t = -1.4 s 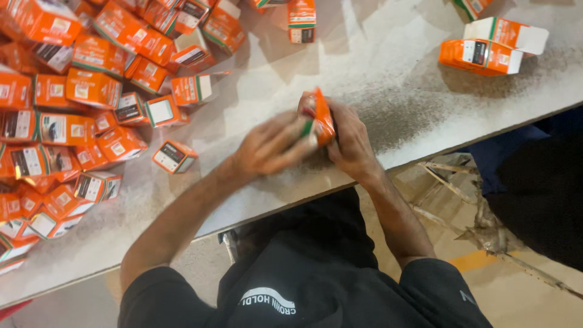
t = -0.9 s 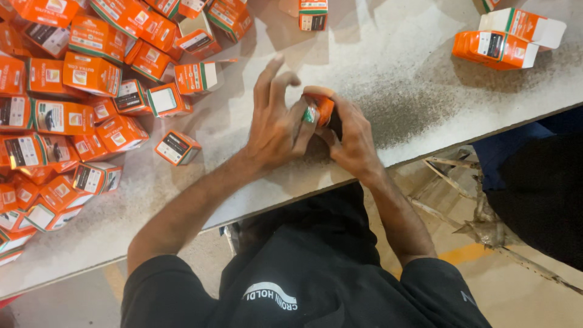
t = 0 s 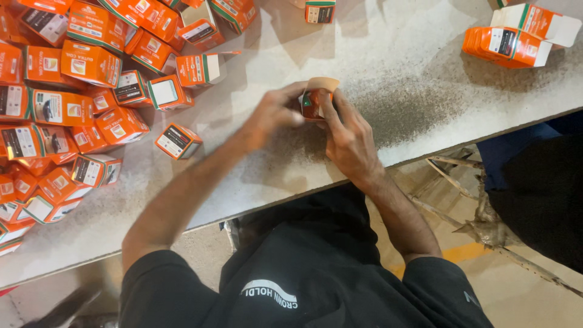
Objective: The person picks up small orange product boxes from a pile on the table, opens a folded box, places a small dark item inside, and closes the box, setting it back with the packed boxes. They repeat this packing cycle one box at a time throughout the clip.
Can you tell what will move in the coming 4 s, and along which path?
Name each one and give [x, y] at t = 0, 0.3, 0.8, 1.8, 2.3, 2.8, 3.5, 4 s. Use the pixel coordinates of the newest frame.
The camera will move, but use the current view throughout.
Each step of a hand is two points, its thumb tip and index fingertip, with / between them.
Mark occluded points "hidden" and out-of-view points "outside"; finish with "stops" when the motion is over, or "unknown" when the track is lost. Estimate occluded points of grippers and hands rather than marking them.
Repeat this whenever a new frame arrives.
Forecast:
orange product box: [318, 102] [317, 102] [322, 109] [55, 13] stops
orange product box: [200, 69] [200, 69] [200, 69] [208, 73] [361, 97] [362, 97] [318, 116] [313, 106]
orange and green sachet: hidden hidden hidden hidden hidden outside [315, 118] [315, 110]
left hand: [306, 113]/[321, 90] [321, 102]/[319, 98] [317, 124]/[321, 108] [227, 92]/[233, 56] unknown
right hand: [328, 123]/[324, 91] [322, 121]/[324, 95] [325, 122]/[341, 108] [314, 123]/[331, 83] [353, 107]/[384, 72] [353, 106]/[375, 71] [327, 125]/[312, 91] [315, 127]/[334, 91]

